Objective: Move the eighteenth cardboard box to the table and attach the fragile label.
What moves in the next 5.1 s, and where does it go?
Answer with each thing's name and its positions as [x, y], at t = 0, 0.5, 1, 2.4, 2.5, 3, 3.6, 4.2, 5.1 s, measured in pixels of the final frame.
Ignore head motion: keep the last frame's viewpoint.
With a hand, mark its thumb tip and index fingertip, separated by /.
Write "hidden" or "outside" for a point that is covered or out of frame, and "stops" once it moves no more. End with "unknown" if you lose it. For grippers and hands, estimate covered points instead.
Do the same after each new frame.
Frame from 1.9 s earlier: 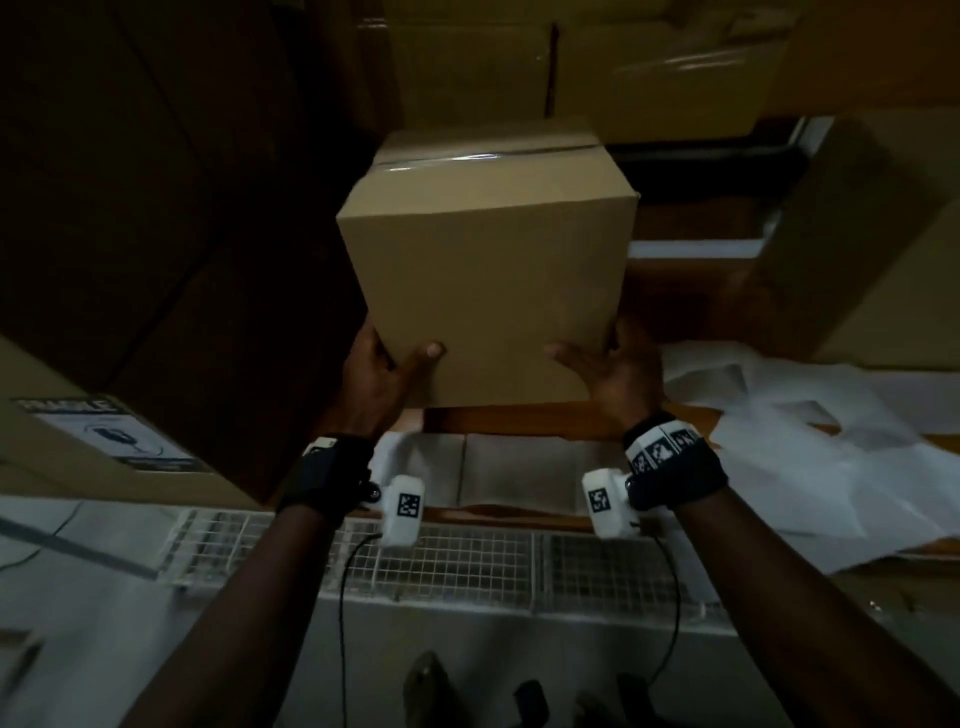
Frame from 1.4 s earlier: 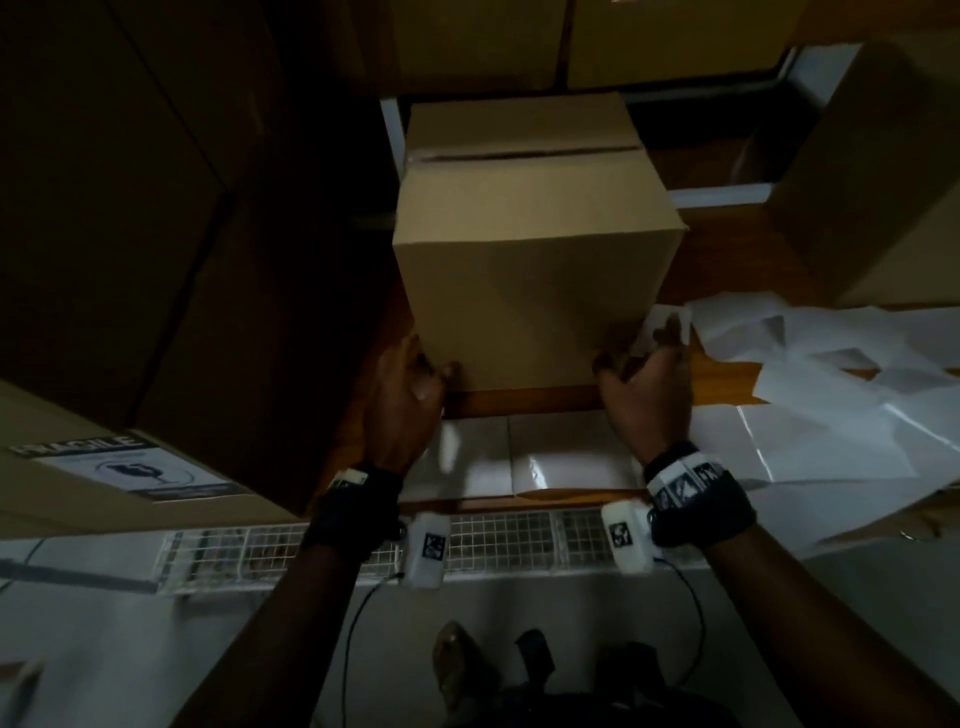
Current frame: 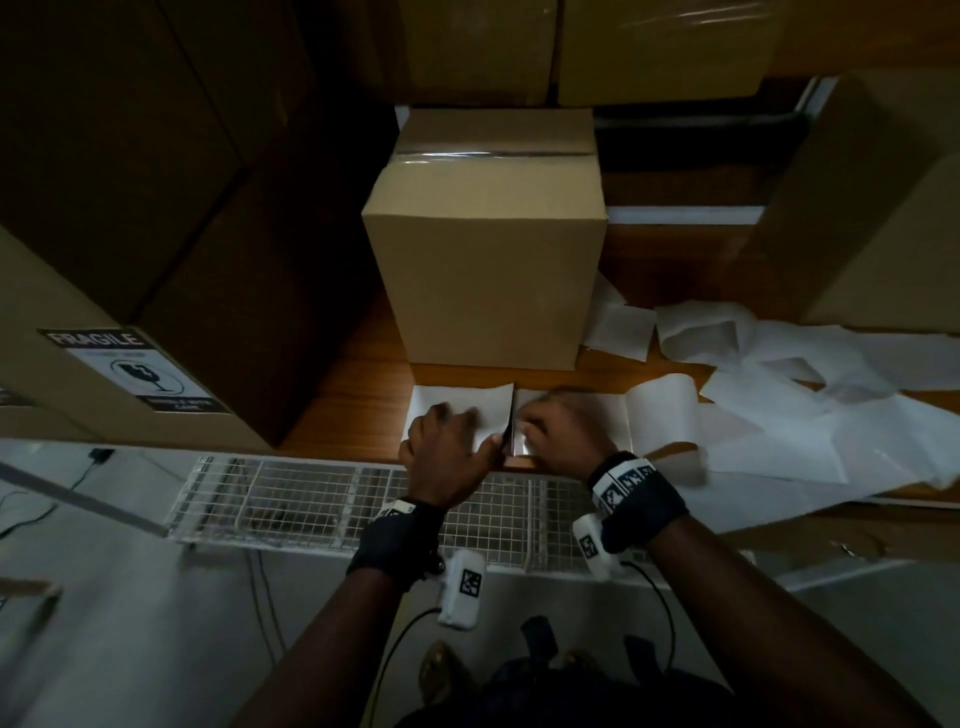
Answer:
black-and-white fragile label: hidden hidden [456, 420] [456, 420] [456, 420] [456, 420] [451, 422] [451, 424] [541, 386]
long white label backing strip: [578, 420] [578, 423] [557, 422] [552, 420] [552, 420] [552, 420] [552, 420] [552, 420] [521, 432]
left hand: [503, 433]/[480, 420] [467, 421]/[468, 432] [426, 410]/[435, 421] [412, 429]/[415, 406] [414, 430]/[416, 407] [416, 432]/[404, 391] [401, 423]/[409, 404] [402, 422]/[412, 406] [408, 419]/[405, 403]
right hand: [522, 422]/[517, 430] [505, 387]/[499, 376] [462, 433]/[470, 400] [430, 435]/[436, 387] [432, 437]/[440, 387] [434, 406]/[421, 395] [434, 403]/[419, 385] [435, 387]/[437, 387] [531, 327]/[527, 293]

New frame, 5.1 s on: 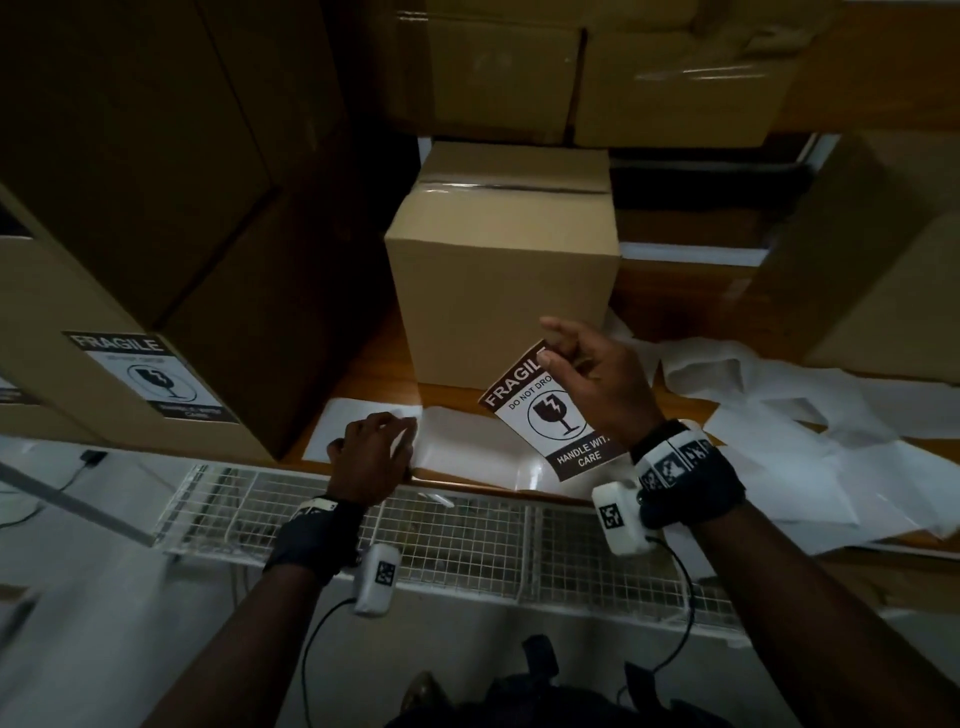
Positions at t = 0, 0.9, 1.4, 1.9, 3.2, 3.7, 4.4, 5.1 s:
black-and-white fragile label: [552, 413] [555, 358] [553, 321] [554, 320] stops
long white label backing strip: [525, 458] [559, 448] stops
left hand: [414, 439]/[411, 422] [515, 312]/[509, 323] [525, 274]/[509, 278] [527, 269]/[509, 283] [527, 267]/[512, 277] [529, 266]/[512, 280] [558, 265]/[504, 247] [557, 280]/[502, 247]
right hand: [543, 354]/[541, 322] [598, 307]/[603, 294] [597, 270]/[605, 277] [594, 270]/[600, 277] [592, 269]/[601, 278] [594, 266]/[620, 265] [588, 264]/[607, 238] [572, 325]/[603, 242]

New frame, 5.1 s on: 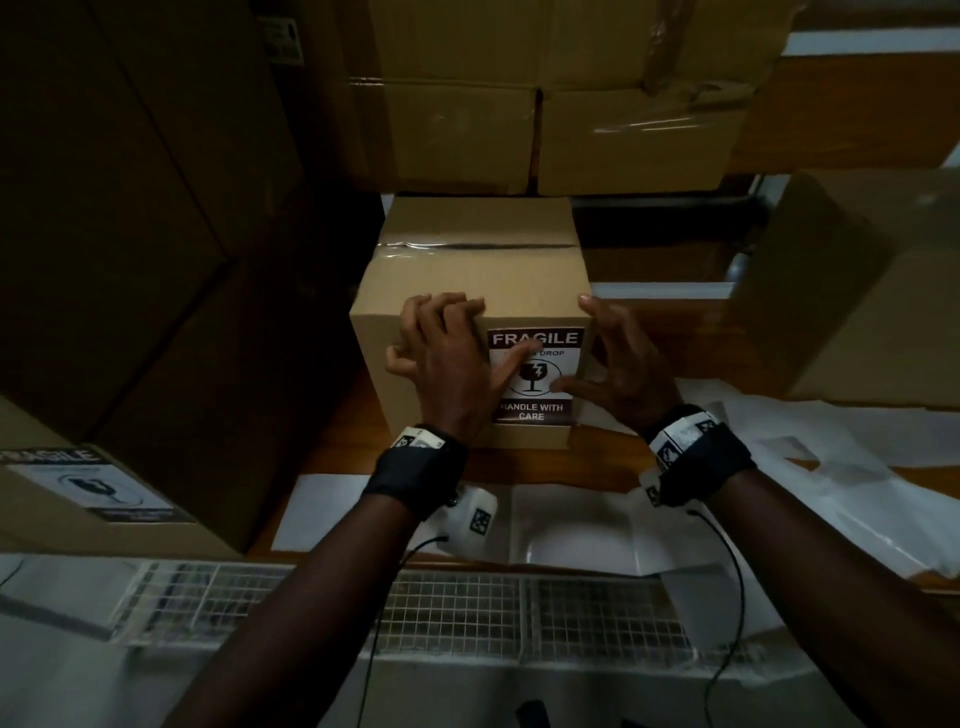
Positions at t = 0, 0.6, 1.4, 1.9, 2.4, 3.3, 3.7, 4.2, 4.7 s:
left hand: [535, 343]/[475, 310] [528, 386]/[469, 303] [520, 402]/[465, 302] [524, 410]/[476, 302] [540, 403]/[496, 308] [511, 407]/[479, 303] [509, 355]/[475, 294] [491, 319]/[480, 300] [477, 319]/[477, 297]
right hand: [553, 384]/[578, 299] [558, 380]/[583, 297] [558, 416]/[572, 345] [562, 377]/[563, 348] [563, 354]/[576, 382] [542, 403]/[567, 348] [564, 352]/[569, 386] [551, 324]/[571, 379] [580, 327]/[588, 386]

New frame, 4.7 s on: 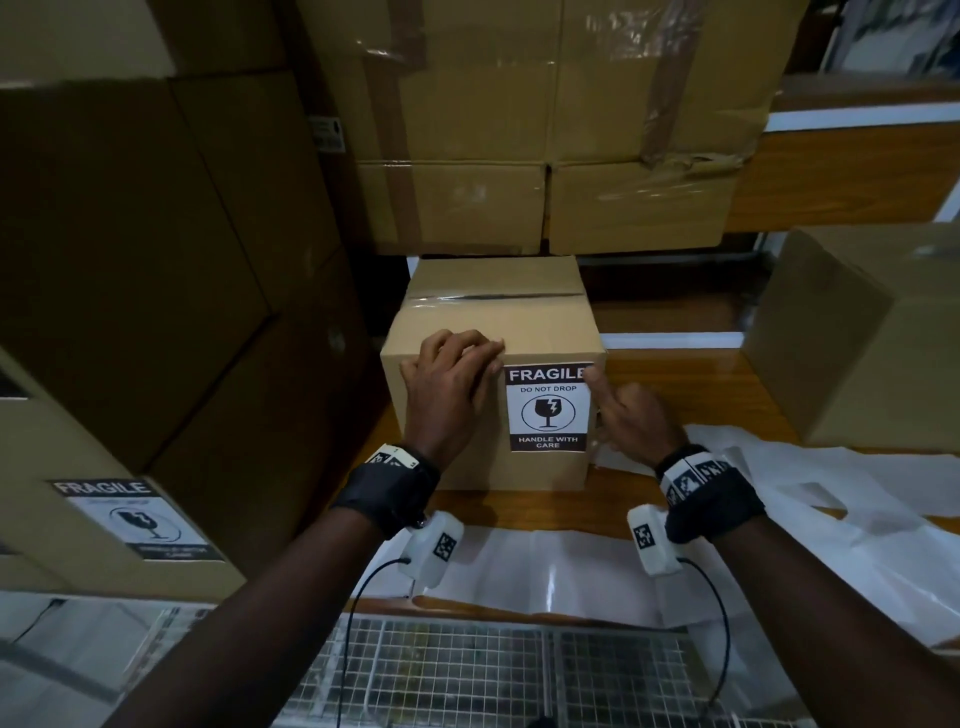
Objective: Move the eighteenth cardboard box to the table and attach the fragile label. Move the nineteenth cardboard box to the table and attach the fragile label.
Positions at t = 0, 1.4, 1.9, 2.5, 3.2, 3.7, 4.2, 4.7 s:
small taped cardboard box: [494, 369] [459, 323] hidden hidden hidden outside outside outside
black-and-white fragile label: [547, 407] [557, 323] hidden hidden hidden outside outside outside
left hand: [493, 364]/[493, 344] [346, 333]/[324, 285] unknown
right hand: [590, 370]/[602, 429] [543, 411]/[626, 284] unknown

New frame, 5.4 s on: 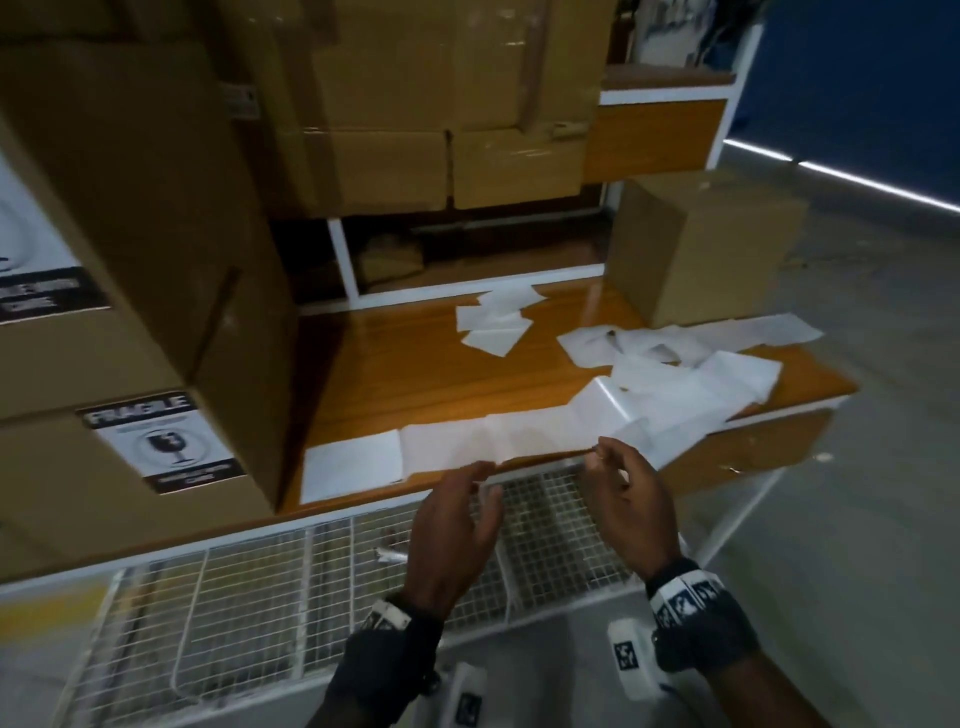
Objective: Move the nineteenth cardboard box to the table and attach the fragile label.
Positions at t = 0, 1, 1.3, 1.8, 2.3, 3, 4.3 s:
small plain cardboard box: [702, 248] [702, 248] [702, 248] [701, 237] [656, 212] [512, 275] [445, 284]
left hand: [500, 489]/[496, 464] [737, 272]/[707, 261] [712, 255]/[673, 241] [700, 237]/[673, 213] [630, 223]/[601, 183] [472, 297]/[442, 257] [379, 435]/[364, 433]
right hand: [591, 461]/[596, 442] [791, 275]/[821, 261] [771, 254]/[799, 235] [776, 241]/[787, 204] [731, 223]/[754, 170] [576, 294]/[592, 243] [440, 416]/[438, 416]

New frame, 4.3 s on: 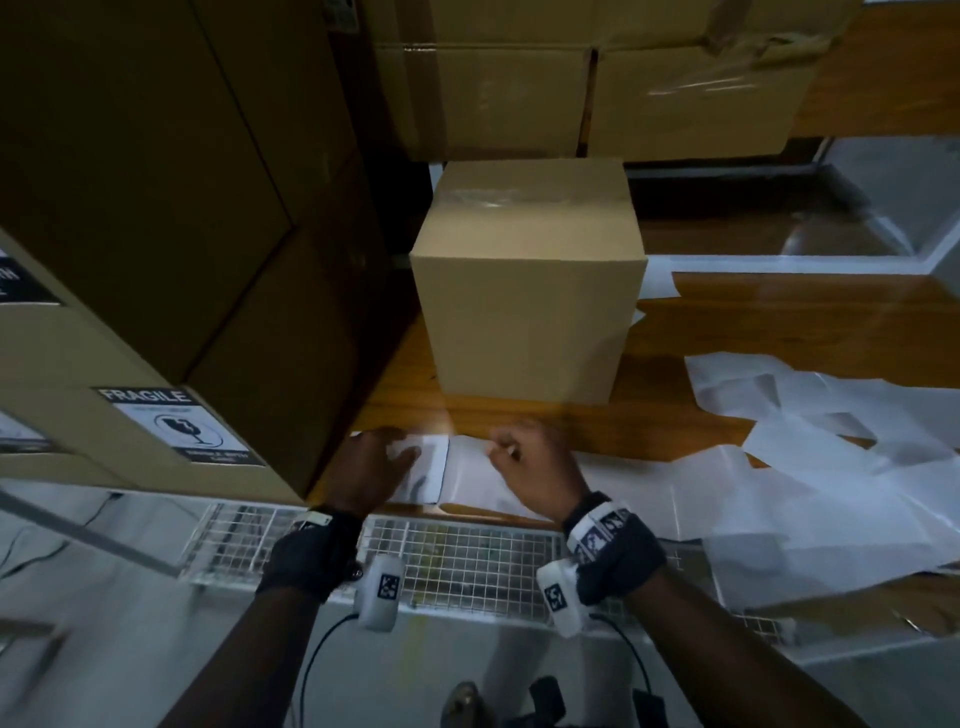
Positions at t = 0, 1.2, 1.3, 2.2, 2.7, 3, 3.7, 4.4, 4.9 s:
long white label backing strip: [607, 488] [627, 477] [625, 475] [609, 475] [606, 474] [605, 472] [613, 471] stops
left hand: [417, 446]/[406, 435] [523, 476]/[491, 463] [517, 472]/[493, 466] [430, 448]/[438, 458] [343, 454]/[341, 482] [352, 458]/[337, 486] [456, 469]/[458, 440] [462, 472]/[459, 439] [452, 463]/[444, 431]
right hand: [487, 447]/[488, 442] [548, 447]/[547, 460] [543, 446]/[540, 457] [481, 479]/[495, 450] [482, 486]/[493, 437] [480, 487]/[493, 438] [479, 486]/[491, 435] [482, 470]/[487, 441] [467, 445]/[461, 427]

